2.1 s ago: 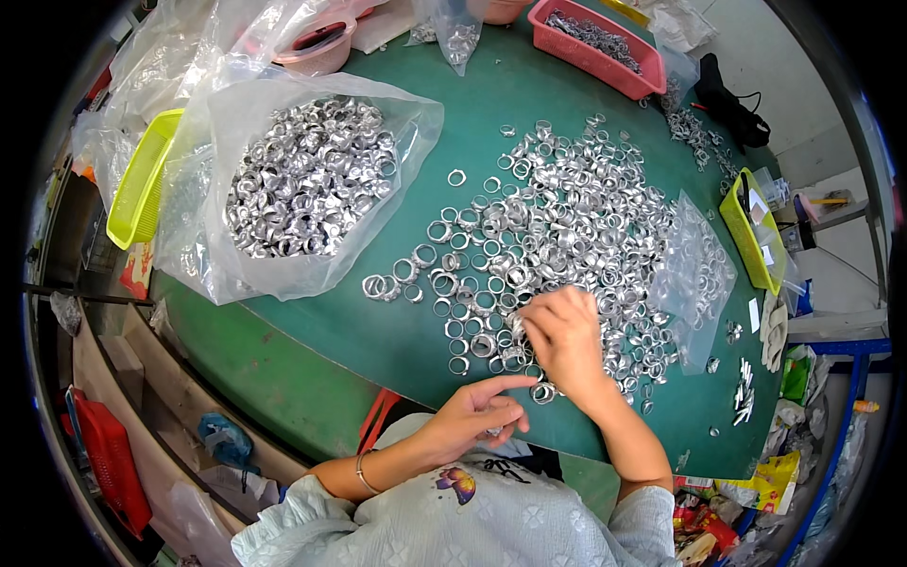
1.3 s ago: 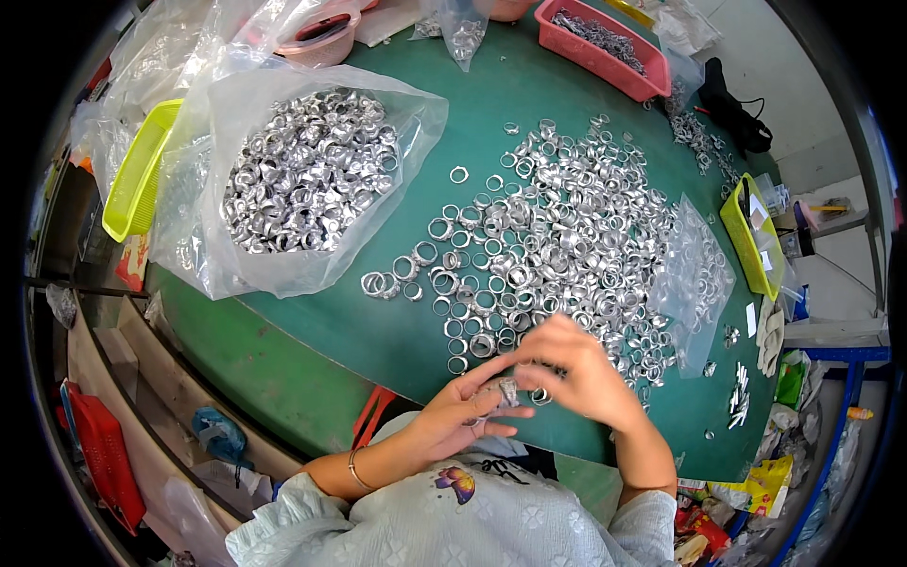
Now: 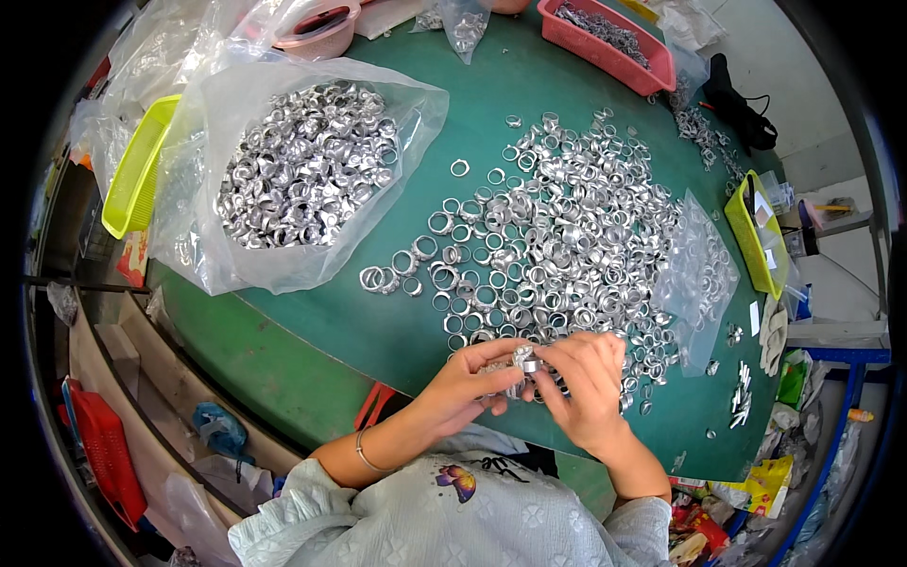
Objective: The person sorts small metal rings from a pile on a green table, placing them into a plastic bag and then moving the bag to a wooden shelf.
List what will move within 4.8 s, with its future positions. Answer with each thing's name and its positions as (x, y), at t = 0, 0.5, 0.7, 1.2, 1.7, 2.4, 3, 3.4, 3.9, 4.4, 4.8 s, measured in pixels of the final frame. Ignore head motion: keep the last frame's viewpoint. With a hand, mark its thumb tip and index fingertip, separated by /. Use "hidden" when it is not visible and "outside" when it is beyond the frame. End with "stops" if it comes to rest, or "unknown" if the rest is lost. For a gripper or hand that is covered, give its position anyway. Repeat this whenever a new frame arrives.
bunch of silver rings: (496, 377) (503, 391) (502, 401) (507, 417) (514, 421) (496, 395) (514, 419) (517, 420) (493, 380) (495, 382) (483, 392)
wide silver ring: (527, 360) (540, 385) (544, 397) (551, 416) (557, 422) (659, 382) hidden hidden hidden hidden hidden
silver ring: hidden hidden hidden hidden hidden hidden hidden hidden (550, 319) (439, 231) hidden
left hand: (516, 371)/(535, 348) (532, 407)/(538, 377) (536, 422)/(542, 385) (540, 443)/(550, 401) (540, 449)/(556, 409) (518, 411)/(530, 390) (526, 395)/(537, 401) (524, 402)/(543, 385) (499, 358)/(515, 338) (505, 364)/(523, 348) (491, 369)/(511, 370)
right hand: (539, 372)/(545, 351) (547, 405)/(554, 388) (550, 415)/(554, 398) (555, 431)/(558, 423) (554, 439)/(562, 428) (653, 394)/(666, 393) (670, 380)/(675, 371) (527, 282)/(522, 256) (564, 323)/(556, 314) (473, 236)/(450, 233) (537, 290)/(531, 274)

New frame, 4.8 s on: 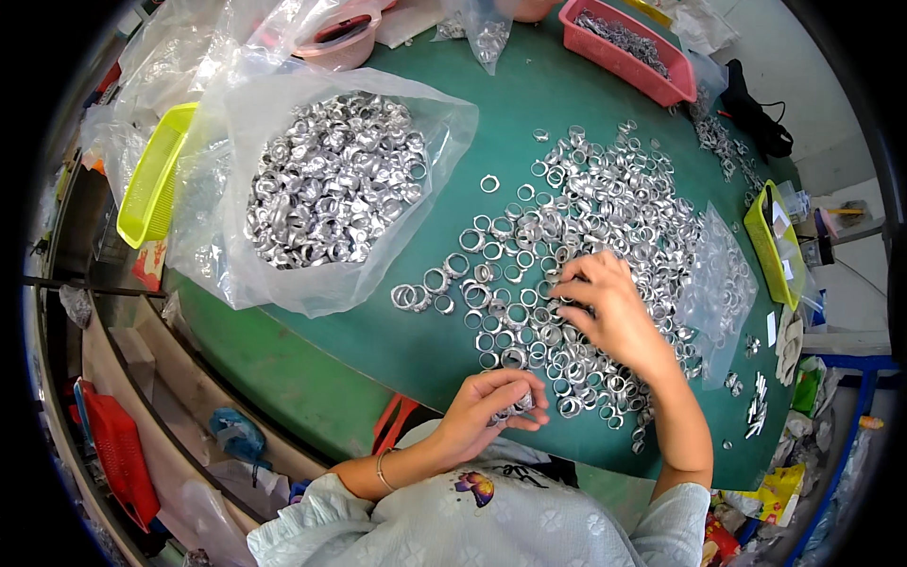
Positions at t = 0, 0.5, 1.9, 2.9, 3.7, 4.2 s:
bunch of silver rings: (512, 408) (507, 401) (662, 396) hidden hidden hidden
silver ring: (556, 303) (515, 379) hidden hidden hidden hidden
silver ring: hidden hidden hidden (678, 250) (636, 298) (325, 165)
left hand: (521, 386)/(539, 386) (503, 383)/(529, 354) (671, 394)/(680, 370) (621, 284)/(638, 267) (641, 281)/(645, 275) (334, 158)/(363, 138)
right hand: (565, 308)/(560, 292) (542, 380)/(539, 362) (742, 341)/(743, 354) (676, 267)/(679, 259) (660, 294)/(656, 287) (674, 208)/(677, 208)

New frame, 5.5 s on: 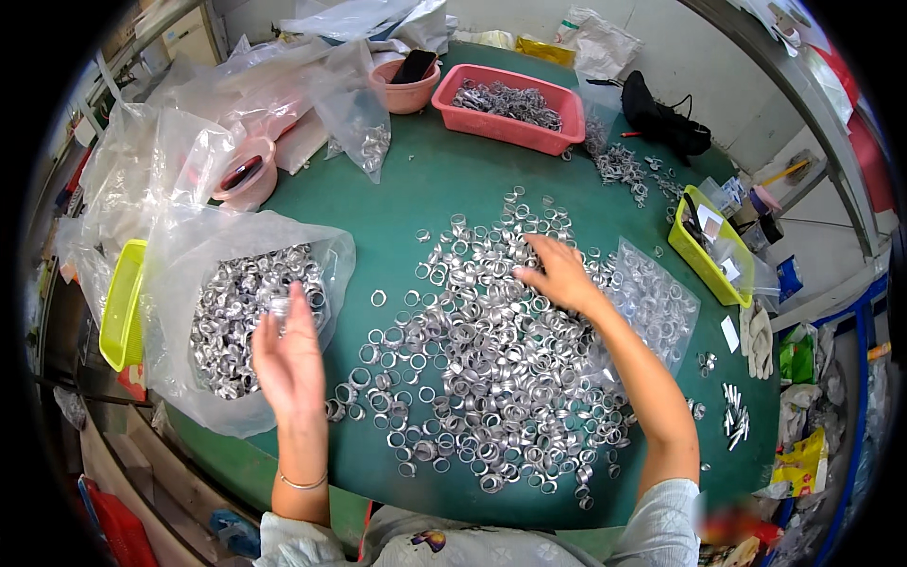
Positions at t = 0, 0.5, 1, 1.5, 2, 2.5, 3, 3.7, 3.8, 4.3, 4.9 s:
silver ring: hidden hidden (454, 369) (305, 282) hidden hidden hidden hidden hidden hidden hidden
silver ring: hidden hidden hidden hidden (499, 285) (469, 323) (434, 340) hidden hidden hidden hidden
silver ring: hidden hidden hidden hidden hidden hidden hidden (455, 282) (449, 299) (339, 296) hidden
left hand: (273, 315)/(287, 291) (392, 323)/(398, 302) (428, 337)/(440, 323) (296, 294)/(311, 272) (385, 320)/(395, 298) (435, 334)/(461, 329) (442, 346)/(439, 329) (419, 330)/(426, 319) (420, 329)/(431, 322) (325, 312)/(330, 289) (332, 304)/(344, 282)
right hand: (520, 271)/(529, 237) (523, 247)/(518, 239) (520, 248)/(517, 242) (510, 270)/(509, 268) (501, 290)/(505, 276) (473, 316)/(464, 307) (452, 362)/(452, 349) (458, 288)/(464, 280) (454, 309)/(458, 301) (492, 291)/(493, 281) (484, 224)/(481, 222)

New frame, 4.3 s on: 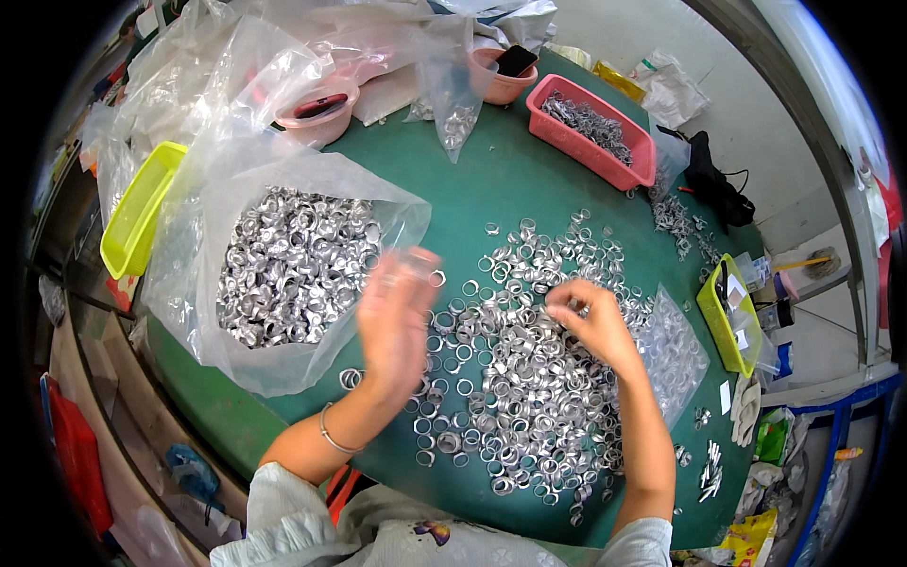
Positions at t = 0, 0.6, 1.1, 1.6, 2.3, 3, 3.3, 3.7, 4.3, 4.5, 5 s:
silver ring: hidden hidden hidden hidden hidden (550, 429) (534, 415) (531, 402) hidden hidden hidden
silver ring: hidden hidden hidden hidden hidden hidden hidden hidden (580, 356) (575, 376) (497, 407)
left hand: (398, 278)/(404, 255) (405, 271)/(416, 252) (495, 341)/(510, 305) (490, 377)/(497, 370) (504, 399)/(517, 388) (537, 432)/(550, 411) (528, 429)/(540, 402) (531, 411)/(543, 394) (470, 319)/(483, 296) (519, 369)/(536, 364) (518, 396)/(535, 393)
right hand: (555, 304)/(557, 294) (553, 237)/(551, 234) (541, 354)/(540, 320) (536, 448)/(541, 433) (558, 426)/(562, 411) (561, 433)/(568, 420) (539, 432)/(548, 406) (547, 414)/(554, 396) (579, 363)/(584, 360) (577, 381)/(575, 381) (550, 371)/(551, 348)

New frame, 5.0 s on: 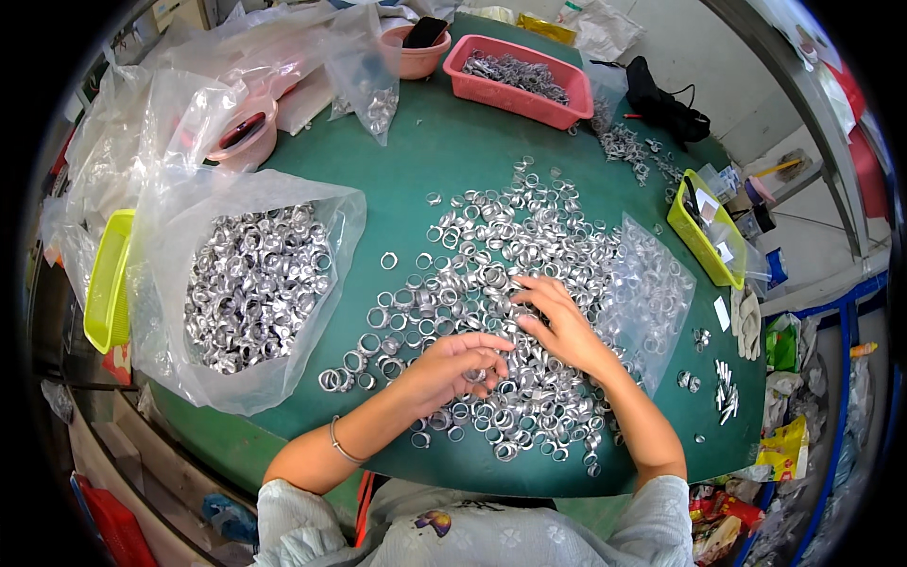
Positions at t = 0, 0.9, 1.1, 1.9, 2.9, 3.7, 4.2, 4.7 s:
silver ring: (475, 374) (451, 371) (465, 377) (324, 304) hidden hidden hidden hidden
silver ring: hidden (513, 323) (481, 354) (249, 271) hidden hidden hidden hidden
left hand: (492, 358)/(511, 351) (467, 322)/(498, 326) (472, 314)/(518, 341) (270, 268)/(315, 232) (452, 349)/(464, 331) (458, 380)/(464, 347) (435, 431)/(430, 408) (445, 436)/(444, 413)
right hand: (523, 325)/(518, 302) (514, 341)/(517, 315) (529, 357)/(523, 338) (538, 382)/(539, 350) (590, 386)/(597, 371) (506, 431)/(511, 423) (557, 425)/(549, 411) (503, 460)/(508, 443)

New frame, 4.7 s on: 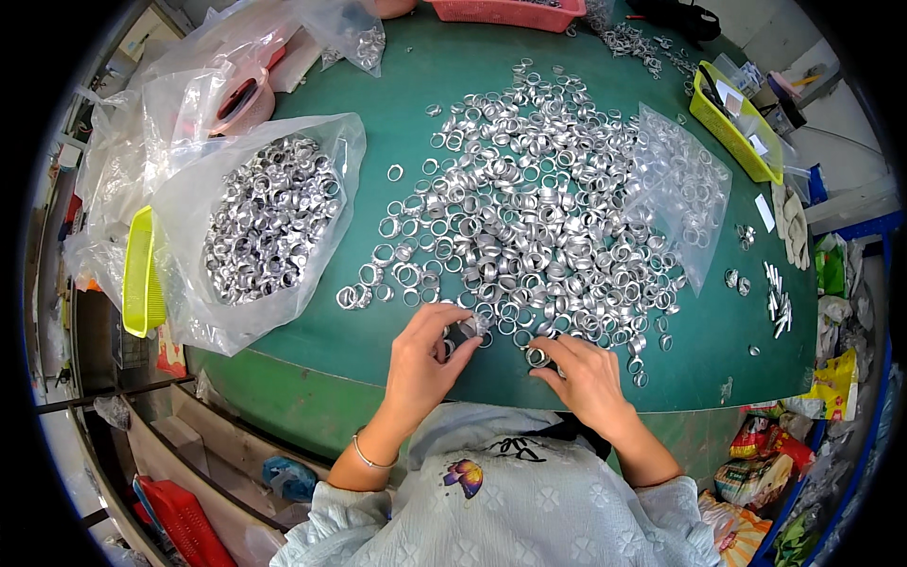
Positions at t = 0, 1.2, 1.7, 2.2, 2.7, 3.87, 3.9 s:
small stack of silver rings: hidden (550, 364) (556, 366) (552, 378) (555, 390) hidden hidden
silver ring: (475, 326) hidden (487, 372) hidden hidden hidden hidden
left hand: (470, 344)/(465, 317) (515, 365)/(524, 356) (521, 362)/(525, 338) (536, 378)/(547, 361) (543, 387)/(548, 373) (492, 341)/(504, 318) (487, 341)/(498, 318)
right hand: (538, 370)/(541, 349) (530, 368)/(519, 349) (536, 383)/(539, 345) (533, 394)/(535, 351) (529, 406)/(535, 365) (735, 301)/(749, 291) (736, 301)/(750, 292)

